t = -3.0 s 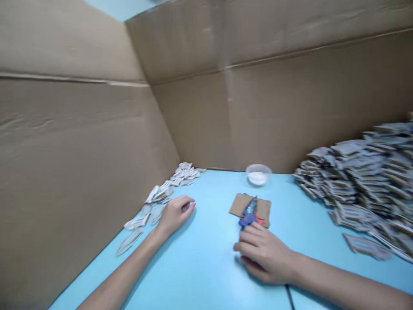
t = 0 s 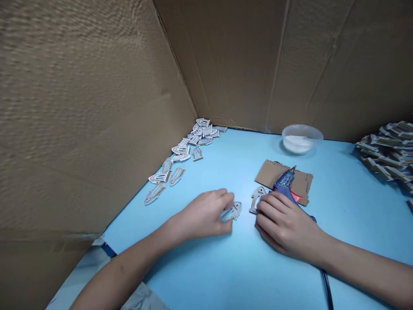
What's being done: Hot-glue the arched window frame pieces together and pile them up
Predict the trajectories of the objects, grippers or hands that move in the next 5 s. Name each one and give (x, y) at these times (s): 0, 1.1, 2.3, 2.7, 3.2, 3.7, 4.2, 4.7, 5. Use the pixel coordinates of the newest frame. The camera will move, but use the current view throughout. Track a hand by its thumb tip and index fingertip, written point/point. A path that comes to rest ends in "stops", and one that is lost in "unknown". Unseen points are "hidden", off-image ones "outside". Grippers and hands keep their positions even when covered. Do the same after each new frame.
blue hot glue gun: (285, 187) (296, 199) (297, 193) (292, 194) (306, 185) (291, 198) (309, 209) stops
arched window frame piece: (232, 212) (233, 217) stops
arched window frame piece: (257, 200) (250, 208) (253, 211) stops
left hand: (230, 220)/(226, 212) (249, 203)/(257, 190) (240, 205)/(250, 199) (248, 215)/(252, 200) (248, 214)/(252, 201) (249, 212)/(252, 202) (283, 162)/(284, 160) (312, 139)/(307, 132) (309, 137)/(303, 130)
right hand: (260, 222)/(262, 226) (323, 213)/(313, 203) (294, 210)/(288, 212) (291, 221)/(282, 211) (305, 201)/(304, 187) (300, 208)/(303, 203) (321, 223)/(314, 205) (338, 215)/(325, 200) (339, 215)/(325, 200)

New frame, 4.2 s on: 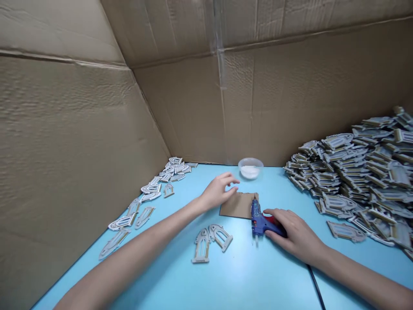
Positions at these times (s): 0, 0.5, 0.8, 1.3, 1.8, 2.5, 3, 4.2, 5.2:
left hand: (238, 187)/(240, 185) (259, 167)/(256, 163) (257, 166)/(253, 161) (253, 165)/(250, 161) (257, 166)/(254, 162) (246, 164)/(238, 166) (203, 223)/(193, 227) (211, 239)/(205, 245) (208, 234)/(203, 239)
right hand: (269, 231)/(264, 217) (274, 219)/(268, 210) (274, 219)/(268, 211) (273, 219)/(267, 211) (272, 221)/(266, 214) (276, 221)/(270, 213) (238, 256)/(225, 254) (219, 232)/(218, 238) (220, 233)/(222, 235)

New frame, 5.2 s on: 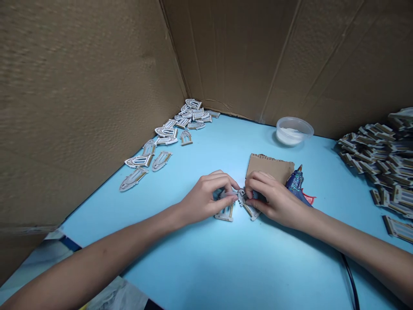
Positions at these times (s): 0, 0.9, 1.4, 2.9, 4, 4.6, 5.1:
blue hot glue gun: (297, 184) (297, 184) (297, 184) (297, 184) (302, 199) (294, 204) (291, 203)
arched window frame piece: (225, 208) (225, 209) (226, 203) (230, 204) (235, 210) stops
arched window frame piece: (249, 204) (253, 197) (253, 197) (253, 197) (253, 197) (257, 200) (257, 200)
left hand: (236, 197)/(229, 201) (235, 191)/(233, 188) (233, 198)/(231, 197) (226, 191)/(233, 192) (244, 186)/(256, 188) (246, 197)/(251, 195) (246, 200)/(250, 191)
right hand: (248, 199)/(250, 200) (242, 224)/(232, 221) (240, 219)/(236, 216) (276, 202)/(275, 187) (293, 210)/(288, 210) (291, 214)/(290, 218) (290, 213)/(291, 215)

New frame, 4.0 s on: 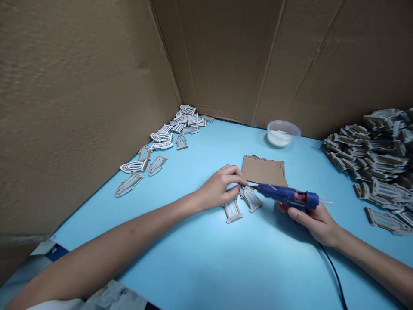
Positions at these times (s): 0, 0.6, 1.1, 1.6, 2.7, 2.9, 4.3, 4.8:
blue hot glue gun: (290, 196) (283, 201) (282, 201) (282, 200) (281, 200) (295, 193) (282, 201) (280, 201)
left hand: (238, 187)/(249, 188) (240, 197)/(244, 195) (240, 200)/(243, 191) (240, 200)/(244, 192) (240, 200)/(244, 192) (242, 201)/(246, 194) (242, 205)/(248, 192) (242, 206)/(248, 193)
right hand: (283, 207)/(279, 207) (281, 211)/(281, 215) (280, 210)/(282, 212) (279, 208)/(280, 211) (280, 209)/(277, 210) (295, 199)/(281, 204) (280, 209)/(279, 213) (278, 210)/(278, 213)

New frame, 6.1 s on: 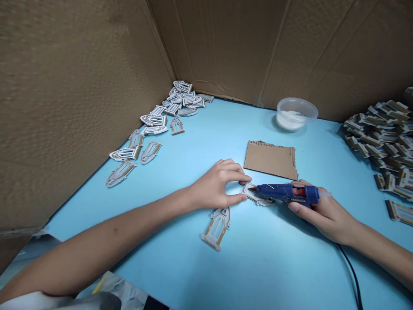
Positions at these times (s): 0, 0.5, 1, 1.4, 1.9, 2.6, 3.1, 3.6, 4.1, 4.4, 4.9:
blue hot glue gun: (290, 194) (290, 194) (315, 176) (310, 177) (291, 203) (287, 203) (287, 202) (303, 192) (288, 201) (288, 202) (309, 187)
arched window frame piece: (216, 228) (216, 228) (216, 228) (230, 231) (247, 205) (249, 202) stops
arched window frame piece: (258, 195) (258, 195) (262, 184) stops
left hand: (247, 197)/(253, 184) (247, 197)/(252, 184) (234, 207)/(245, 191) (224, 230)/(244, 222) (241, 215)/(247, 195) (245, 214)/(248, 193) stops
right hand: (287, 203)/(284, 203) (287, 202)/(285, 203) (314, 180)/(296, 190) (310, 181)/(294, 192) (290, 212)/(290, 216) (286, 211)/(286, 211) (285, 211)/(284, 211) (300, 200)/(288, 205) (286, 211)/(286, 213) (285, 212)/(286, 213) (308, 196)/(289, 198)

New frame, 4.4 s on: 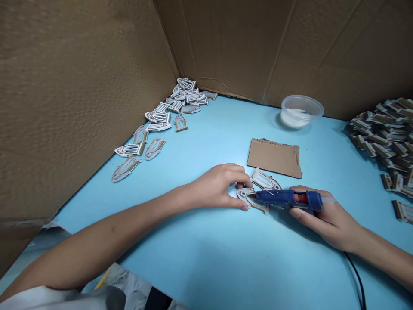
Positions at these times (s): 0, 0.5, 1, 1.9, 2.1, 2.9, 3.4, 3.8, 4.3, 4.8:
blue hot glue gun: (291, 200) (314, 185) (296, 198) (291, 205) (305, 188) (293, 200) (318, 183) (322, 177) (309, 193) (294, 201)
left hand: (250, 212)/(251, 191) (250, 213)/(250, 192) (249, 212)/(252, 192) (250, 213)/(252, 192) (250, 213)/(251, 193) (250, 213)/(252, 192) (250, 214)/(256, 189) (255, 216)/(260, 194) (245, 208)/(248, 196) (248, 215)/(250, 195)
right hand: (289, 209)/(289, 211) (313, 194)/(293, 196) (291, 207)/(290, 211) (292, 215)/(287, 211) (302, 198)/(291, 203) (289, 207)/(294, 213) (320, 187)/(299, 191) (322, 177)/(302, 186) (304, 200)/(299, 208) (290, 209)/(293, 212)

